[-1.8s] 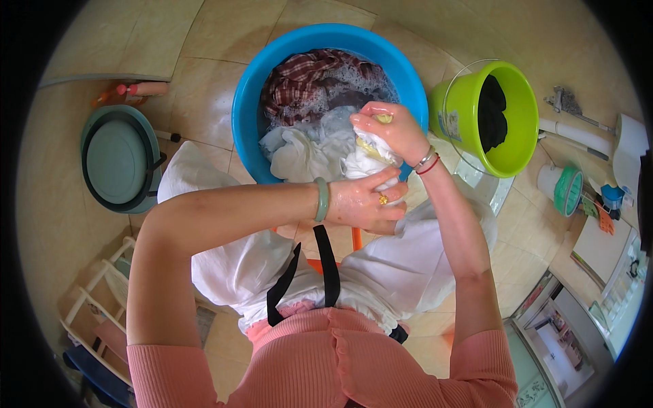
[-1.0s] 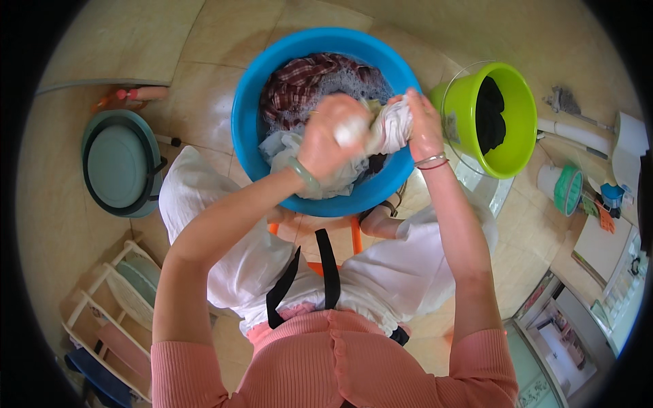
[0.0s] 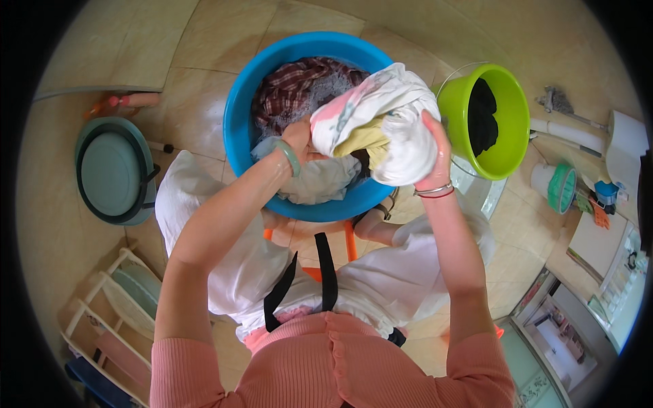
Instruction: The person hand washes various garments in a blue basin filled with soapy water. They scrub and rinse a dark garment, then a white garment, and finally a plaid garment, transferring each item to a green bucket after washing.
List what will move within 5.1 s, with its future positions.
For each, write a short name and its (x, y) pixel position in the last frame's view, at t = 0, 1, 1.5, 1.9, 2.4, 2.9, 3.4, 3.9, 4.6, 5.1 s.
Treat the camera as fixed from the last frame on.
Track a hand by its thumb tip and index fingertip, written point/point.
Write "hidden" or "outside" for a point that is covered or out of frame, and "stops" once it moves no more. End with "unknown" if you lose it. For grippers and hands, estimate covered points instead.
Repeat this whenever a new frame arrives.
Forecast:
white garment with pink and yellow patches: (380, 124) (499, 118) (493, 120) (482, 109) stops
plain white garment: (318, 180) (318, 180) (318, 180) (317, 166) (325, 169) (347, 124) (348, 104) (327, 116) stops
left hand: (315, 112)/(330, 122) (484, 106)/(477, 94) (477, 149)/(471, 131) (346, 179)/(350, 141) (344, 147)/(347, 137) (345, 53)/(342, 46) (325, 83)/(316, 63) (346, 135)/(335, 135) (330, 134)/(341, 133) (328, 146)/(344, 145)
right hand: (424, 119)/(405, 108) (495, 131)/(505, 114) (494, 127)/(497, 134) (422, 122)/(426, 115) (343, 175)/(352, 143) (409, 130)/(404, 115) (428, 78)/(413, 67) (369, 139)/(376, 138) (345, 125)/(346, 134) (347, 126)/(350, 137)

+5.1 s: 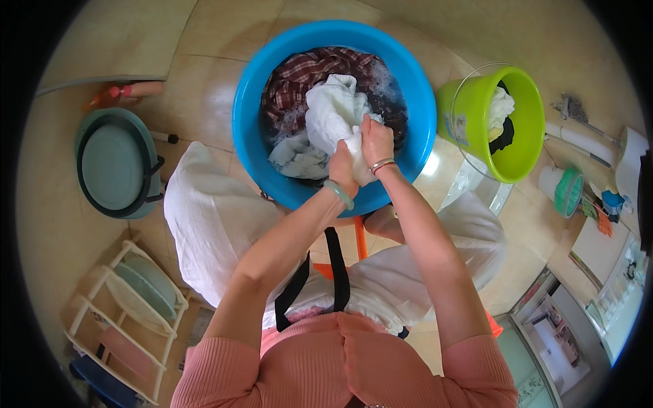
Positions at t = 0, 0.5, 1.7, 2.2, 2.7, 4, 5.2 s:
plain white garment: (337, 117) (343, 120) (345, 129) (343, 133) (341, 130) (359, 146) (350, 148)
left hand: (336, 141)/(352, 140) (360, 136)/(361, 141) (343, 131)/(353, 135) (352, 143)/(358, 146) (348, 141)/(357, 144) (347, 119)/(346, 117) (344, 142)/(345, 143)
right hand: (357, 121)/(359, 132) (367, 129)/(367, 129) (358, 117)/(360, 132) (359, 131)/(362, 142) (354, 133)/(357, 142) (355, 157)/(352, 142) (315, 171)/(321, 175)

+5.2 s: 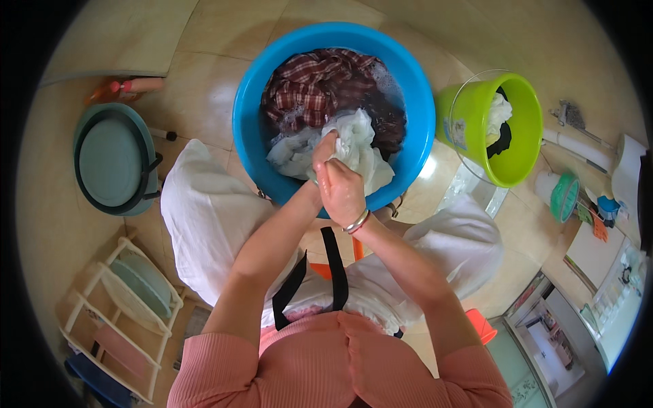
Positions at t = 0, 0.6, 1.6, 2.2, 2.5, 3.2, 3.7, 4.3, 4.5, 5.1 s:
plain white garment: (357, 149) (378, 156) (350, 146) (347, 146) (348, 152) (349, 125) (315, 123) (326, 127) (323, 123) (338, 131)
left hand: (349, 143)/(350, 144) (425, 208)/(410, 204) (341, 138)/(351, 141) (339, 141)/(350, 141) (343, 144)/(354, 141) (307, 107)/(306, 111) (341, 136)/(356, 136) (344, 144)/(358, 142) (334, 136)/(350, 138) (308, 93)/(329, 93)
right hand: (319, 170)/(325, 175) (409, 107)/(364, 106) (364, 123)/(364, 130) (349, 137)/(352, 146) (357, 128)/(358, 134) (409, 122)/(401, 116) (348, 126)/(349, 133) (356, 129)/(360, 140) (329, 153)/(330, 154) (373, 157)/(380, 142)

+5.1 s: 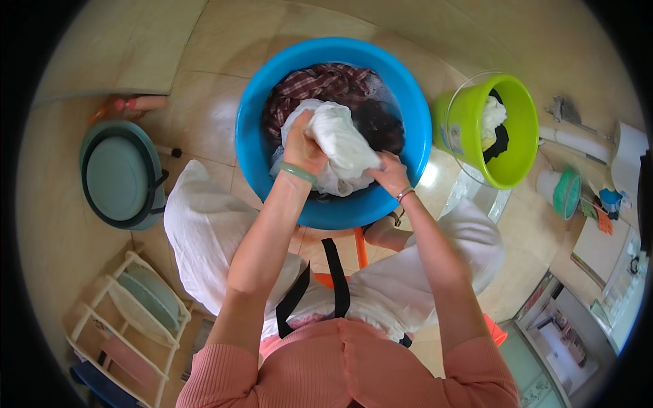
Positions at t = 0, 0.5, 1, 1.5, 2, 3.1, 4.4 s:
plain white garment: (335, 144) (324, 135) (325, 138) (325, 136) (325, 137) (334, 141) (333, 129)
left hand: (304, 109)/(324, 108) (337, 124)/(346, 123) (331, 144)/(344, 144) (330, 151)/(343, 150) (333, 155)/(347, 152) (332, 129)/(357, 126) (325, 139)/(342, 135)
right hand: (371, 168)/(377, 152) (330, 190)/(326, 167) (350, 135)/(350, 141) (348, 138)/(351, 150) (347, 142)/(352, 150) (387, 126)/(372, 132) (318, 162)/(325, 166)

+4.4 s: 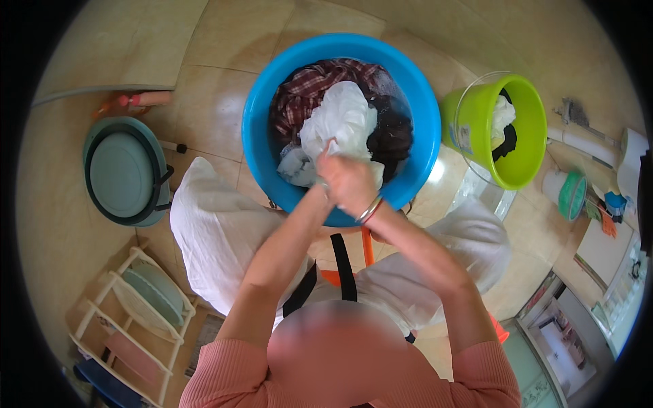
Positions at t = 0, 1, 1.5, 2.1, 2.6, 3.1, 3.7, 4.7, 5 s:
plain white garment: (341, 126) (361, 128) (361, 121) (368, 133) (370, 138) (374, 142) (431, 95) (395, 155) (354, 125)
left hand: (332, 137)/(349, 132) (338, 103)/(340, 96) (354, 160)/(360, 154) (307, 160)/(321, 135) (315, 151)/(322, 133) (328, 110)/(327, 98) (402, 23)/outside (359, 112)/(358, 133) (345, 101)/(331, 86)
right hand: (326, 160)/(332, 165) (415, 136)/(415, 136) (385, 171)/(385, 173) (402, 188)/(418, 178) (412, 178)/(430, 123) (429, 139)/(443, 130) (519, 106)/(510, 79) (449, 166)/(438, 153) (407, 118)/(403, 105)

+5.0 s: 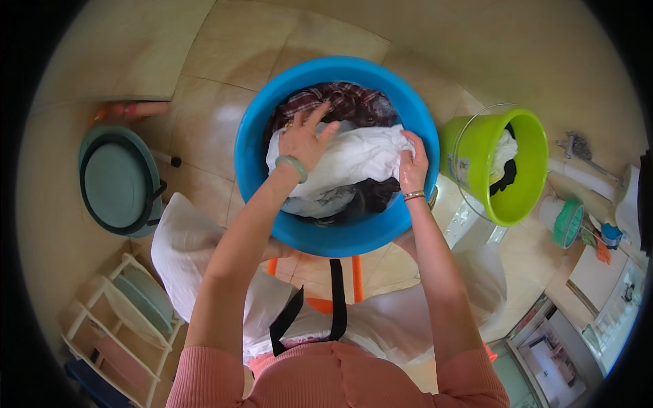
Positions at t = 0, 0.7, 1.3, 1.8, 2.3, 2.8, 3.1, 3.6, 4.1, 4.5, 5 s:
plain white garment: (347, 155) (315, 161) (314, 144) (346, 143) (334, 143) (320, 147) (333, 134) (349, 142) (350, 150) (349, 174) (372, 191)
left hand: (338, 130)/(326, 112) (337, 152)/(338, 148) (329, 132)/(341, 131) (338, 142)/(352, 142) (352, 142)/(339, 130) (346, 153)/(340, 150) (355, 127)/(346, 128) (344, 135)/(360, 144) (321, 158)/(330, 161) (341, 144)/(360, 148) (370, 234)/(379, 210)
right hand: (403, 150)/(400, 135) (353, 142)/(364, 139) (338, 167)/(349, 161) (319, 175)/(327, 174) (377, 138)/(390, 131) (359, 139)/(366, 147) (335, 166)/(343, 160) (322, 175)/(331, 178) (400, 142)/(399, 152) (366, 216)/(370, 221) (406, 142)/(378, 139)

